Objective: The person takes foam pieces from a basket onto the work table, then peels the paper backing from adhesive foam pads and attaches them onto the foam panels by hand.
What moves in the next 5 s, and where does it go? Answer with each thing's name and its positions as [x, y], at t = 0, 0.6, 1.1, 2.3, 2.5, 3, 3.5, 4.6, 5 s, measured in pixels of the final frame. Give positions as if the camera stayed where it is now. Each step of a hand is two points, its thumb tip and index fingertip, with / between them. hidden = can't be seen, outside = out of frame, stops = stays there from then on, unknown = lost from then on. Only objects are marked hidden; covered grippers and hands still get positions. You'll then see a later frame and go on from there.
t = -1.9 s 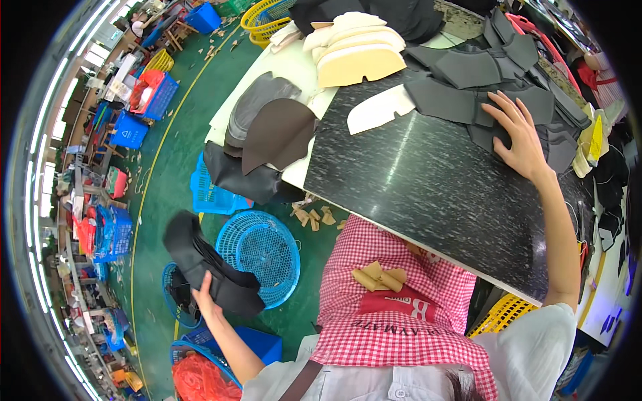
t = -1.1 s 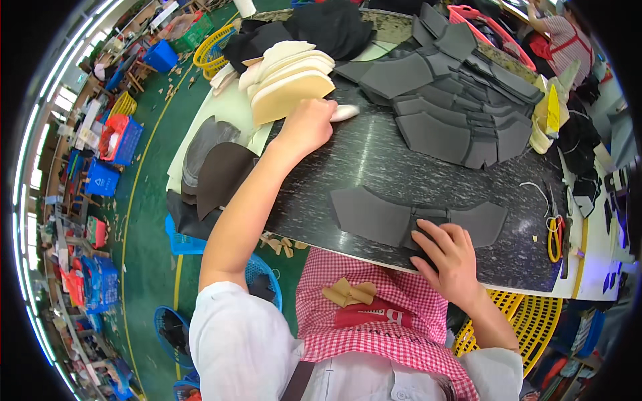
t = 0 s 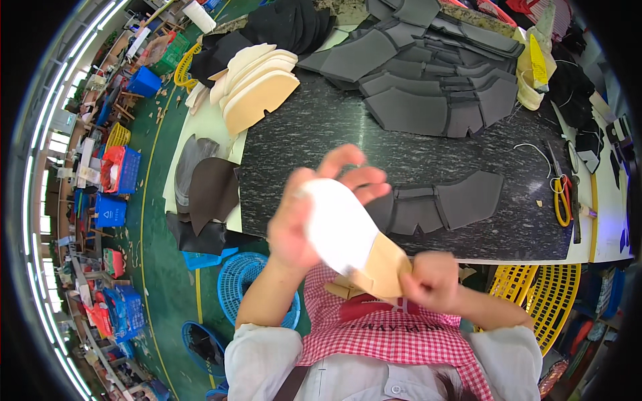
white adhesive foam pad: [343, 231] [358, 256] [337, 292] [279, 249] [376, 285] [420, 217] [413, 212] hidden hidden
gray foam panel: [441, 110] [441, 110] [441, 110] [441, 110] [441, 110] [441, 110] [435, 100] [453, 206] [453, 206]
white adhesive foam pad: hidden hidden hidden hidden hidden hidden hidden [269, 140] [325, 182]
left hand: [309, 200]/[324, 208] [304, 275]/[326, 239] [294, 336]/[316, 297] [192, 226]/[248, 221] [376, 313]/[378, 266] [382, 226]/[386, 188] [348, 188]/[346, 167] [258, 153]/[256, 133] [340, 209]/[340, 159]
right hand: [398, 277]/[419, 284] [398, 285]/[400, 284] [345, 282]/[351, 281] [390, 308]/[398, 303] [403, 309]/[419, 298] [451, 217]/[467, 217] [458, 128]/[444, 98] [363, 156]/[340, 133] [353, 202]/[365, 207]

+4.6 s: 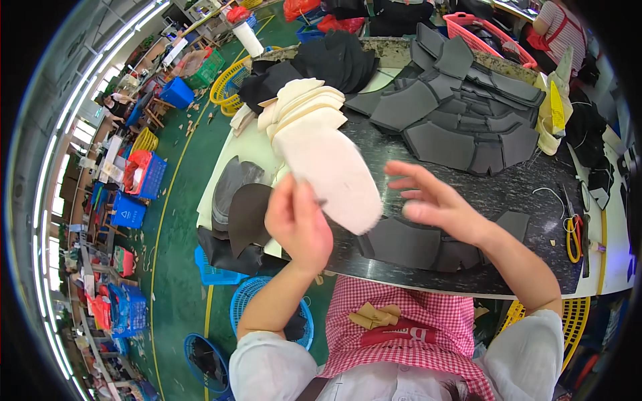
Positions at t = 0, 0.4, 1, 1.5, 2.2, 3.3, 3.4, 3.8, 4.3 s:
white adhesive foam pad: [329, 175] [373, 219] [394, 260] [442, 206] [433, 211] [435, 256] [385, 249] [450, 311] [455, 251]
left hand: [318, 186]/[317, 167] [382, 244]/[391, 200] [389, 277]/[404, 230] [355, 216]/[355, 151] [288, 159]/[288, 121] [381, 205]/[389, 196] [351, 215]/[343, 206] [429, 335]/[446, 289] [428, 259]/[438, 238]
right hand: [409, 199]/[387, 175] [396, 238]/[404, 243] [410, 262]/[412, 277] [461, 229]/[454, 245] [458, 245]/[445, 260] [482, 330]/[486, 329] [456, 342]/[460, 330] [468, 337]/[456, 305] [475, 250]/[488, 206]

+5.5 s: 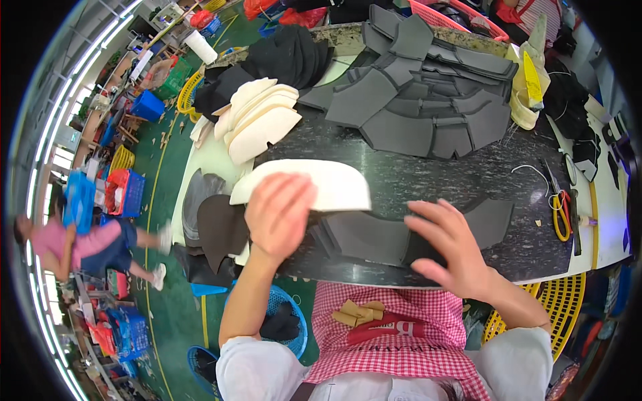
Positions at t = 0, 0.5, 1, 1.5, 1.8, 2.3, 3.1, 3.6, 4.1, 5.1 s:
small stack of cream foam pads: [256, 187] [267, 180] stops
white adhesive foam pad: [316, 184] [388, 298] [319, 301] [426, 263] [429, 248] [420, 241] hidden hidden hidden hidden
gray foam panel: [438, 133] [438, 133] [438, 133] [438, 133] [438, 133] [438, 133] [404, 231] [348, 293] stops
white adhesive foam pad: hidden hidden hidden hidden hidden hidden [274, 174] [200, 121] [324, 151] [458, 193]
left hand: [302, 196]/[307, 185] [393, 330]/[380, 306] [262, 268]/[280, 288] [396, 271]/[398, 225] [402, 250]/[406, 215] [378, 232]/[379, 226] [268, 175]/[269, 172] [191, 121]/[189, 120] [363, 171]/[351, 130] [448, 224]/[433, 173]
right hand: [419, 253]/[408, 228] [388, 304]/[393, 306] [405, 343]/[418, 336] [460, 261]/[468, 261] [455, 245]/[469, 246] [459, 236]/[477, 235] [418, 246]/[404, 224] [312, 170]/[306, 159] [361, 122]/[357, 129] [515, 164]/[508, 158]

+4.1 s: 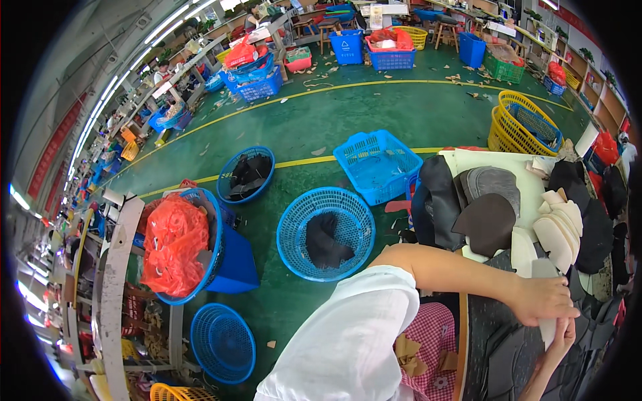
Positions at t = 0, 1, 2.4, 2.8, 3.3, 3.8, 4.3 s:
white adhesive foam pad: [547, 299] outside [513, 364] outside outside [496, 391] [496, 391]
gray foam panel: hidden hidden [550, 372] [550, 372] [550, 372] [550, 372] [550, 355]
white adhesive foam pad: hidden [525, 282] [525, 282] [525, 282] [525, 282] [526, 287] [516, 263]
left hand: [533, 331]/[564, 319] outside/[541, 383] [530, 306]/[522, 323] outside [480, 380]/[494, 382] [506, 278]/[516, 270] [493, 275]/[506, 277]

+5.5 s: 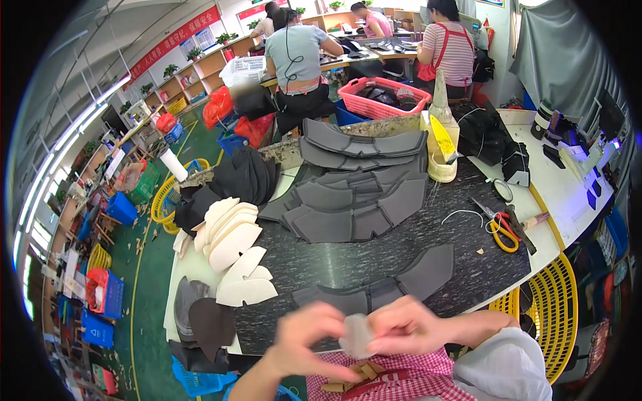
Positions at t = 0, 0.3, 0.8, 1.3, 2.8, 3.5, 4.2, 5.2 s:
white adhesive foam pad: [356, 336] [352, 347] [290, 335] [395, 304] hidden hidden hidden hidden
white adhesive foam pad: [247, 292] [247, 292] [247, 292] [247, 292] [350, 340] [321, 340] [394, 295] hidden
gray foam panel: hidden hidden hidden hidden [355, 225] [355, 225] [355, 225] [381, 285]
left hand: [357, 360]/[332, 338] [373, 360]/[354, 346] [275, 337]/[283, 333] [368, 323]/[363, 288] [353, 384]/[343, 347] [263, 320]/[276, 322] [374, 307]/[366, 282] [244, 271]/[238, 257]
right hand: [365, 349]/[383, 345] [356, 357]/[365, 355] [394, 384]/[384, 368] [422, 298]/[431, 294] [368, 356]/[370, 354] [401, 379]/[414, 370] [421, 286]/[435, 285] [408, 310]/[390, 291]

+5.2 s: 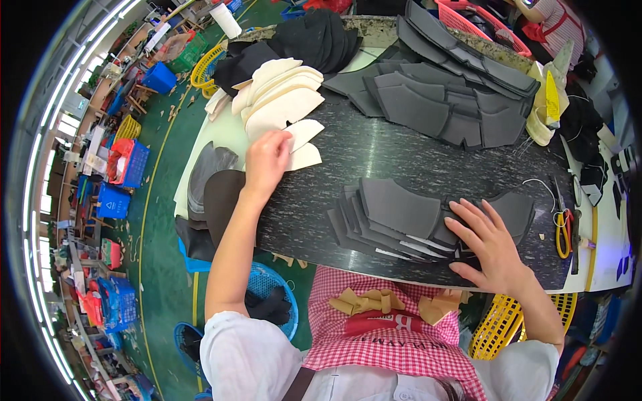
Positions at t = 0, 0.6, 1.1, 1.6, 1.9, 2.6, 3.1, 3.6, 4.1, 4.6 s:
small stack of cream foam pads: [302, 141] [268, 161] [268, 161] [300, 152] [291, 163] stops
gray foam panel: [446, 216] [454, 212] [454, 212] [454, 212] [454, 212] [454, 212] [454, 212] [486, 204] hidden hidden
white adhesive foam pad: hidden [328, 192] [298, 202] [413, 213] [413, 270] [397, 292] [454, 222] [439, 221] hidden hidden
stack of dark gray foam panels: hidden hidden hidden hidden hidden hidden hidden [438, 233] [180, 228] [246, 317]
left hand: [289, 144]/[286, 127] [363, 226]/[372, 200] [315, 222]/[316, 169] [294, 160]/[294, 126] [418, 308]/[407, 264] [416, 344]/[427, 294] [425, 222]/[428, 191] [413, 245]/[427, 214] [192, 234]/[165, 214] [212, 313]/[199, 318]
right hand: [458, 257]/[451, 227] [390, 217]/[390, 229] [460, 213]/[443, 224] [476, 217]/[474, 229] [429, 263]/[444, 274] [426, 326]/[427, 309] [483, 225]/[488, 228] [460, 269]/[453, 222] [483, 129]/[476, 98] [491, 120]/[484, 99]

